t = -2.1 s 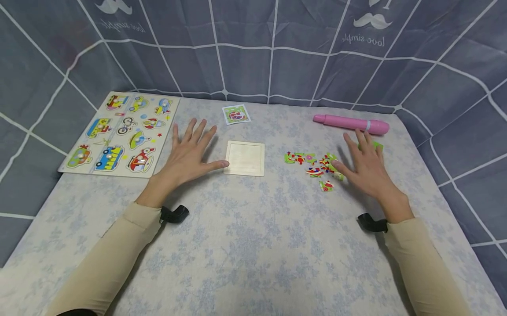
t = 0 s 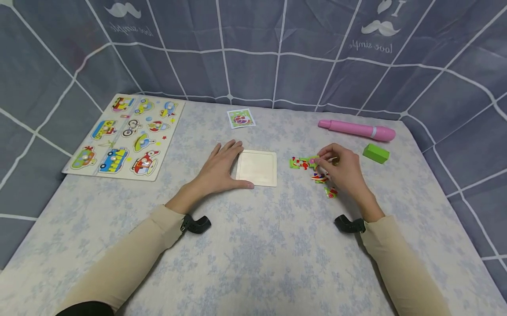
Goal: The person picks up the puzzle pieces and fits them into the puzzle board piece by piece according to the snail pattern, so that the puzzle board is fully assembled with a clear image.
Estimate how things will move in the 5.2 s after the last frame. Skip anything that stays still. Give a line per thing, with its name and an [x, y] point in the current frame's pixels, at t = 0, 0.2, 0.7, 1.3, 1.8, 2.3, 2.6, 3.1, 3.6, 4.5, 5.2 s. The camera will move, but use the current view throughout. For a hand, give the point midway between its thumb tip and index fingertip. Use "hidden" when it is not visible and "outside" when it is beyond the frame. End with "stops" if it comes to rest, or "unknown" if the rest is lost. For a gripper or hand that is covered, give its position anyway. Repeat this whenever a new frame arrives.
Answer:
green corner puzzle piece with pink flower: [314, 162] [309, 154] [257, 158] [249, 159] stops
green and red edge puzzle piece: [305, 163] [305, 163] [305, 163] [305, 163] [305, 163] [305, 163] [305, 163] [305, 163] [306, 163] [301, 158] [255, 164]
right hand: [316, 157] [309, 150] [258, 151] [250, 159] [250, 158] [251, 158] [270, 153] [300, 158] [305, 163] [301, 152] [252, 157]

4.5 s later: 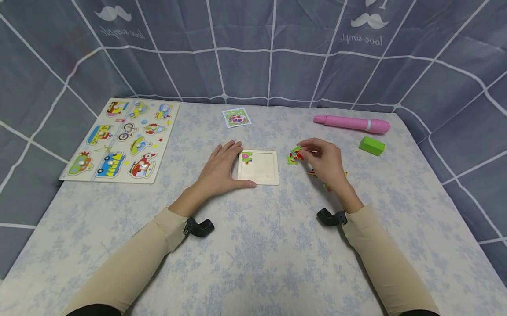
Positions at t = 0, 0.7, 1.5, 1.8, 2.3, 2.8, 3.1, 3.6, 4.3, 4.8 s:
green and red edge puzzle piece: [297, 154] [252, 162] [248, 165] stops
green corner puzzle piece with red patches: [292, 161] [292, 161] [292, 161] [292, 161] [292, 161] [292, 160] [292, 160] [293, 160] [292, 158] [280, 160]
right hand: [297, 148] [248, 155] [241, 167] [240, 167] [241, 165] [273, 157] [286, 159] [289, 160] [287, 157] [275, 159]

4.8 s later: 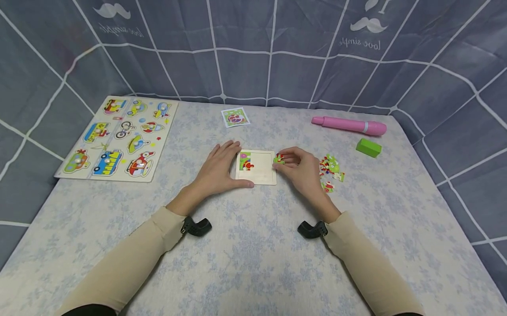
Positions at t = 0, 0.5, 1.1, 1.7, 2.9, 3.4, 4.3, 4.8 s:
green corner puzzle piece with red patches: [279, 160] [250, 167] [246, 173] stops
right hand: [274, 159] [249, 169] [245, 172] [243, 173] [241, 173] [241, 174] [243, 178] [242, 178]

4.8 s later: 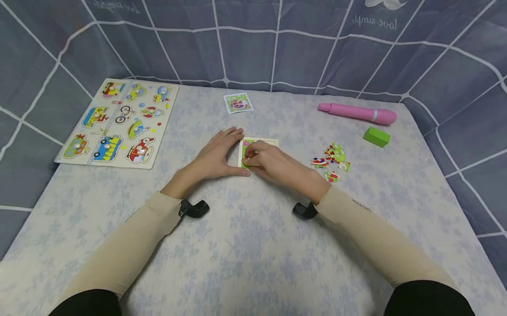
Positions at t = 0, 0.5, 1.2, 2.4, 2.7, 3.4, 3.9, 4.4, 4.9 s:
right hand: [244, 168] [242, 161] [249, 150] [288, 135] [327, 135] [340, 151] [343, 148] [346, 146] [342, 149]

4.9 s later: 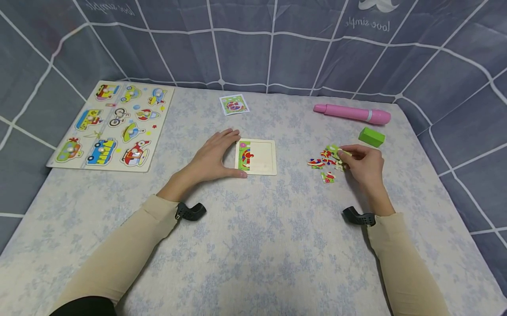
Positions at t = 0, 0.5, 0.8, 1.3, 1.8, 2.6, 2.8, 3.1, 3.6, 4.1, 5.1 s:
light green corner puzzle piece: [336, 151] [337, 150] [341, 154] [336, 148] [332, 152] [278, 144] [267, 147] stops
right hand: [338, 150] [343, 147] [341, 150] [333, 145] [324, 148] [272, 138] [264, 137] [262, 146] [261, 148] [261, 147] [320, 150]

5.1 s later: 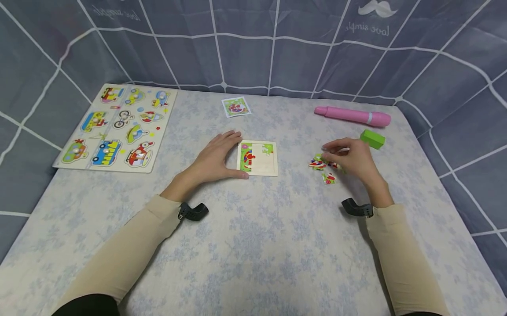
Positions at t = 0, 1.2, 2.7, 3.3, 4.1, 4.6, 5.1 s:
green patterned edge puzzle piece: [320, 158] [319, 156] [252, 145] [253, 144] [252, 145] [254, 148] [255, 148]
right hand: [321, 151] [314, 156] [247, 141] [249, 139] [249, 140] [258, 145] [260, 150]

